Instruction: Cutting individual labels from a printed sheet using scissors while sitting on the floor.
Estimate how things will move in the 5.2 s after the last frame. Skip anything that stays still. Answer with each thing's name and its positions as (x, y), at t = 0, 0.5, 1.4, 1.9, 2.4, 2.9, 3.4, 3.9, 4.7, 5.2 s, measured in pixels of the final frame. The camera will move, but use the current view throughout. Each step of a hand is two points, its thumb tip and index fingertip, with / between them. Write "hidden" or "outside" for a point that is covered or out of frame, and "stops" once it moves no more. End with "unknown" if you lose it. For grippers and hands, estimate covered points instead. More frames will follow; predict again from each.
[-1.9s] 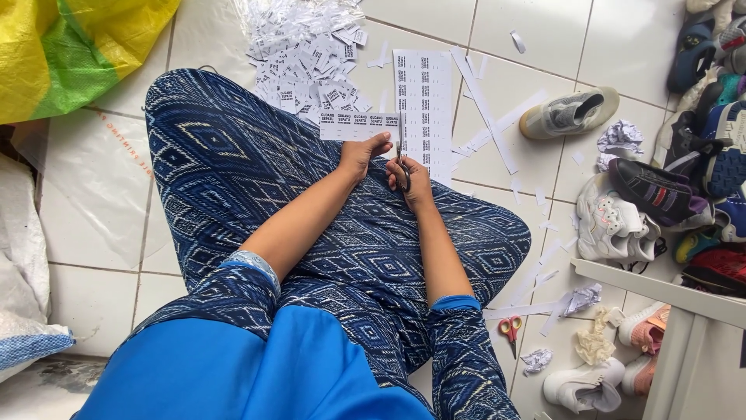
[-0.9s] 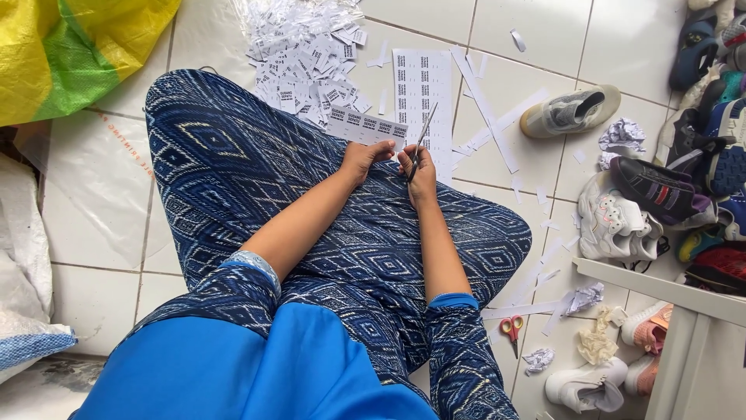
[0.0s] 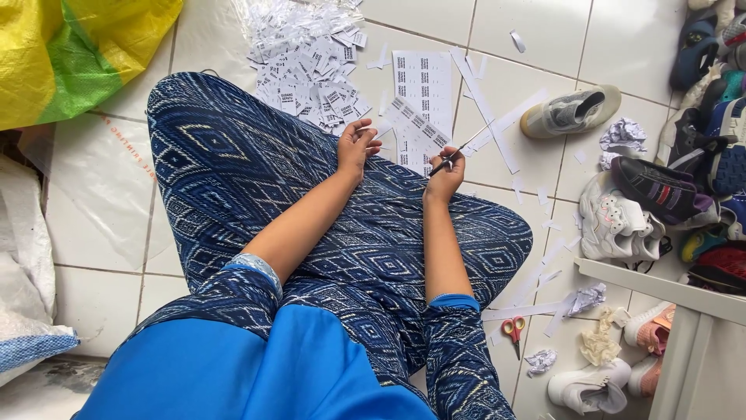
short printed label strip: (416, 127) (429, 127) (427, 125) (427, 125) (424, 122) (413, 117) (401, 127) (399, 124) (407, 132) (409, 134)
left hand: (374, 131)/(370, 123) (382, 167)/(386, 147) (368, 151)/(356, 131) (370, 156)/(361, 130) (383, 150)/(385, 122) (392, 158)/(393, 134) (372, 122)/(369, 108) (368, 122)/(364, 111) (375, 127)/(373, 118) (377, 127)/(376, 119)

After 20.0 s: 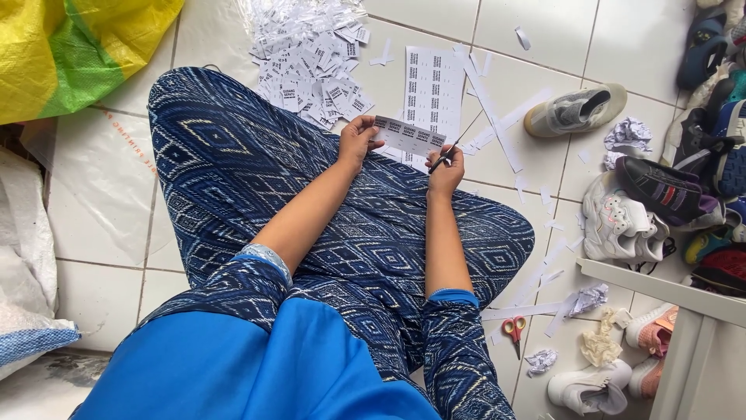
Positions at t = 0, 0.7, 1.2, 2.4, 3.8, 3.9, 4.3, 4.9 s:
black-handled scissors: (453, 146) (453, 146) (454, 146) (451, 145) (454, 152) (457, 156) (463, 165) (442, 153)
short printed label strip: (409, 135) (409, 136) (409, 136) (407, 136) (413, 132) (414, 132) (417, 134) (437, 126)
left hand: (376, 128)/(377, 121) (376, 130)/(377, 121) (377, 131)/(378, 121) (375, 131)/(376, 122) (379, 124)/(382, 116) (382, 121)/(385, 114) (384, 111)/(387, 115) (391, 130)/(393, 129)
right hand: (431, 154)/(442, 148) (431, 154)/(442, 148) (432, 153)/(442, 147) (431, 152)/(441, 146) (434, 153)/(445, 149) (438, 157)/(448, 154) (441, 159)/(453, 167) (413, 151)/(433, 153)

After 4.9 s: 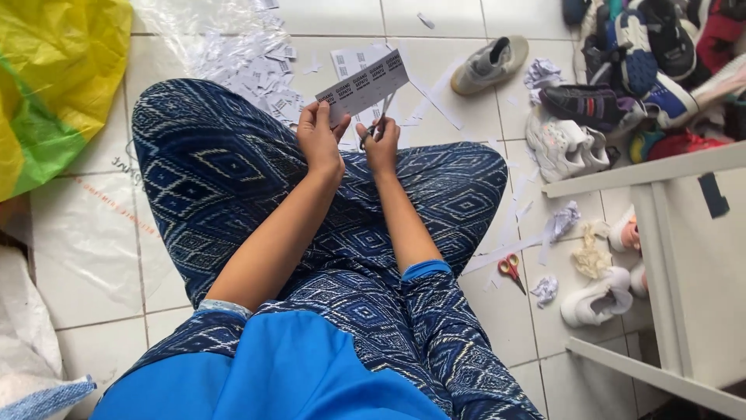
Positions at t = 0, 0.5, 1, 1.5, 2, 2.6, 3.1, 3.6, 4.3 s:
black-handled scissors: (381, 119) (382, 119) (386, 119) (378, 105) (367, 111) (356, 122) (355, 125) (340, 109) (340, 100)
short printed label strip: (362, 86) (368, 77) (357, 56) (330, 72) (330, 87) (326, 92) (324, 77) (326, 62) (344, 65)
left hand: (324, 101)/(327, 102) (332, 94)/(332, 88) (319, 56)/(322, 52) (301, 71)/(300, 69) (301, 86)/(300, 84) (297, 96)/(292, 80) (297, 87)/(287, 68) (301, 81)/(287, 61) (320, 80)/(310, 59)
right hand: (355, 125)/(375, 123) (361, 122)/(375, 115) (365, 127)/(376, 121) (356, 114)/(370, 114) (347, 125)/(360, 122) (337, 133)/(350, 130) (332, 135)/(348, 135) (325, 116)/(333, 124) (330, 110)/(329, 112)

